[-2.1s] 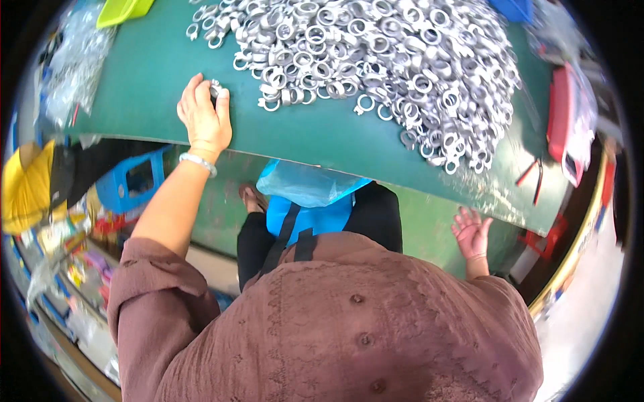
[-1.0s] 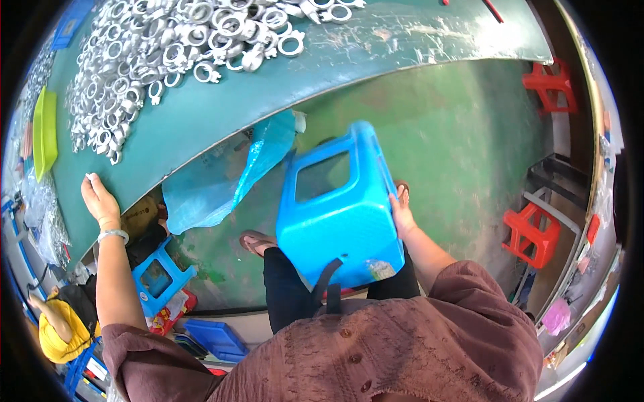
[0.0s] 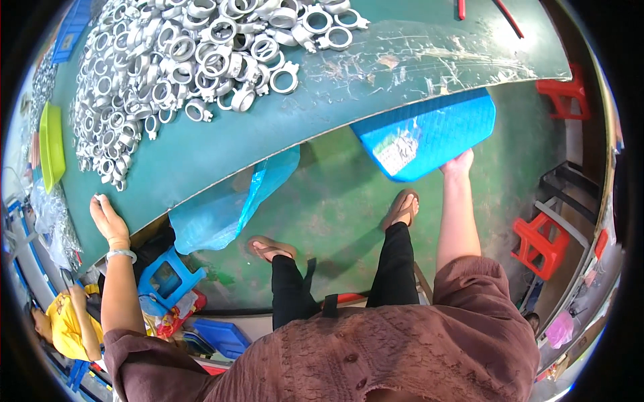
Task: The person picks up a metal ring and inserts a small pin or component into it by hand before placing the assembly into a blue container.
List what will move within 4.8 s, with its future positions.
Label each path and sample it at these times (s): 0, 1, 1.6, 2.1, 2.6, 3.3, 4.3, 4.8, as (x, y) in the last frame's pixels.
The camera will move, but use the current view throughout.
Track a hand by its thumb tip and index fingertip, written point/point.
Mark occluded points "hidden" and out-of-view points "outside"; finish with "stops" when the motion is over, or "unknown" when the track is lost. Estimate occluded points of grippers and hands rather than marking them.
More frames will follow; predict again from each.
light blue plastic stool: (427, 131) hidden hidden (342, 124) stops
dark blue plastic stool: hidden hidden hidden (218, 230) (314, 247) (315, 251) (312, 250) (297, 228)
silver metal ring: (99, 197) (81, 216) hidden hidden hidden hidden (88, 197) (90, 209)
left hand: (102, 195)/(97, 192) (83, 219)/(81, 208) (79, 216)/(84, 208) (83, 203)/(79, 193) unknown
right hand: (466, 133)/(453, 120) (187, 163)/(188, 165) (206, 160)/(211, 157) (248, 242)/(260, 212) (340, 224)/(340, 196) (335, 245)/(327, 228) (324, 246)/(325, 209) (287, 228)/(279, 206)

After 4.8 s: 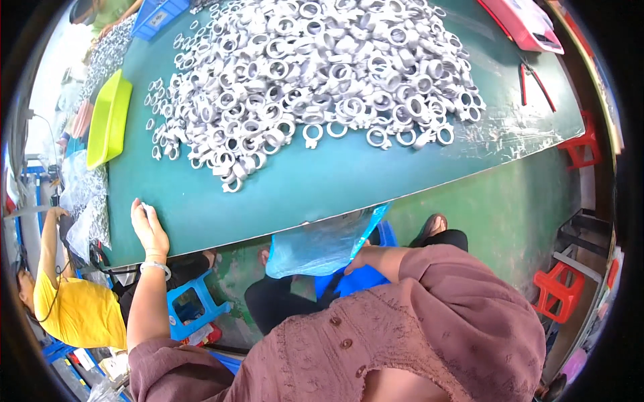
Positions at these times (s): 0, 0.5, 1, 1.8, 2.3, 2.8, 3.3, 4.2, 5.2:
silver metal ring: (145, 207) (147, 197) (147, 191) (154, 199) (156, 211) (153, 201) (225, 142) (243, 138) (242, 140)
left hand: (148, 207)/(143, 202) (151, 200)/(143, 193) (151, 194)/(142, 187) (157, 202)/(148, 193) (159, 215)/(154, 207) (158, 204)/(147, 194) (230, 159)/(235, 128) (251, 149)/(240, 124) (250, 151)/(237, 127)
right hand: (345, 272)/(337, 251) (359, 236)/(355, 221) (457, 241)/(446, 212) (512, 221)/(515, 135) (428, 263)/(429, 263) (429, 265)/(431, 264) (309, 113)/(309, 99) (257, 149)/(240, 132) (250, 155)/(238, 134)

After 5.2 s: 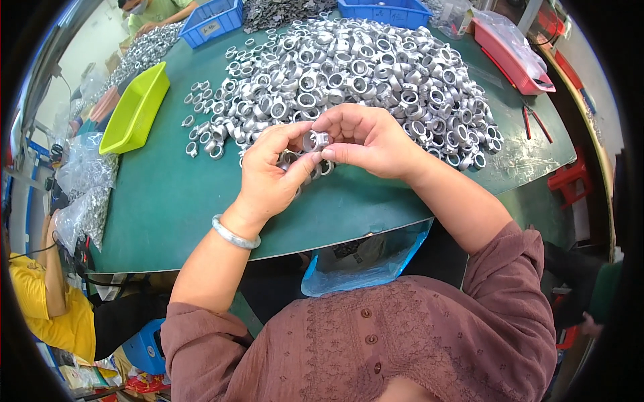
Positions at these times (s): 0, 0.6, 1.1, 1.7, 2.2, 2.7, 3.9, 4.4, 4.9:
silver metal ring: (316, 141) (314, 139) (317, 140) (323, 151) (324, 153) (319, 150) (322, 152) (336, 168) hidden
left hand: (316, 156)/(311, 128) (316, 157)/(306, 116) (313, 160)/(303, 118) (323, 169)/(310, 147) (328, 170)/(316, 154) (320, 165)/(308, 150) (319, 164)/(307, 157) (340, 198)/(320, 165) (299, 140)/(297, 147)
right hand: (326, 154)/(316, 131) (330, 146)/(317, 126) (332, 144)/(320, 127) (337, 150)/(321, 134) (335, 151)/(318, 131) (336, 160)/(318, 140) (338, 151)/(324, 140) (352, 168)/(344, 160) (364, 182)/(364, 168)

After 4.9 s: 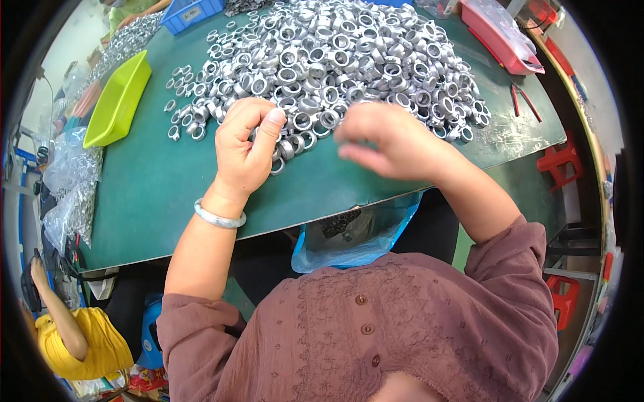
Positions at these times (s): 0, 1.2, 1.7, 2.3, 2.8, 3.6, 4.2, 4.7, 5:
left hand: (280, 115)/(279, 122) (314, 144)/(304, 137) (312, 146)/(305, 138) (310, 147)/(306, 137) (309, 147)/(306, 137) (308, 141)/(303, 134) (304, 135)/(308, 119) (313, 145)/(310, 112) (318, 152)/(302, 94)
right hand: (348, 154)/(347, 141) (319, 130)/(312, 132) (322, 134)/(305, 125) (323, 139)/(303, 121) (322, 139)/(307, 121) (323, 128)/(321, 128) (325, 137)/(317, 133) (323, 147)/(318, 130) (326, 144)/(316, 114)

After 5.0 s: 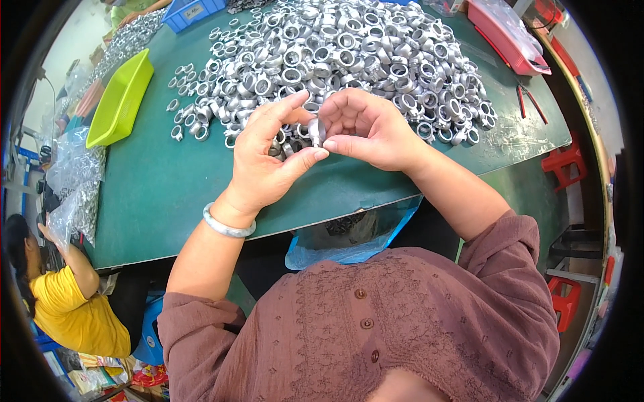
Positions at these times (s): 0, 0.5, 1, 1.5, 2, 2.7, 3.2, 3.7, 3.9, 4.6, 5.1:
silver metal ring: (315, 132) (323, 130) (319, 138) (314, 135) (325, 137) (328, 151) (329, 151) (324, 143) (317, 135) (303, 124) (300, 125)
left hand: (322, 154)/(306, 95) (327, 158)/(309, 96) (325, 157)/(310, 136) (306, 138)/(314, 136) (305, 129)/(324, 137) (312, 143)/(327, 147) (315, 146)/(329, 149) (308, 142)/(324, 140) (300, 136)/(316, 134) (287, 125)/(303, 114) (283, 124)/(302, 119)
right hand: (330, 146)/(320, 115) (330, 145)/(322, 119) (330, 151)/(317, 96) (328, 145)/(319, 113) (342, 125)/(325, 118) (334, 131)/(320, 127) (334, 130)/(321, 131) (337, 128)/(320, 128) (336, 132)/(318, 125) (337, 143)/(311, 119) (340, 135)/(307, 118)

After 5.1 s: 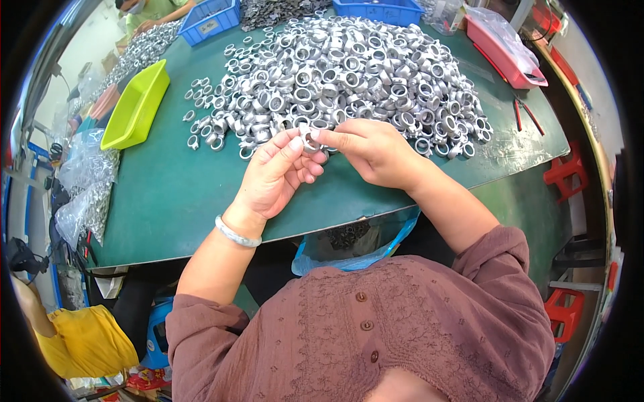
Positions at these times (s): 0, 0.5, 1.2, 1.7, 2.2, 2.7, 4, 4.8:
silver metal ring: (310, 140) (300, 134) (296, 129) (293, 133) (304, 149) (252, 131) (139, 192) (93, 255)
left hand: (295, 138)/(311, 134) (286, 137)/(302, 126) (282, 135)/(295, 125) (301, 148)/(296, 124) (314, 156)/(299, 135) (240, 126)/(263, 122) (135, 195)/(140, 187) (91, 253)/(93, 251)
right hand: (345, 150)/(316, 133) (345, 168)/(327, 162) (341, 178)/(329, 171) stops

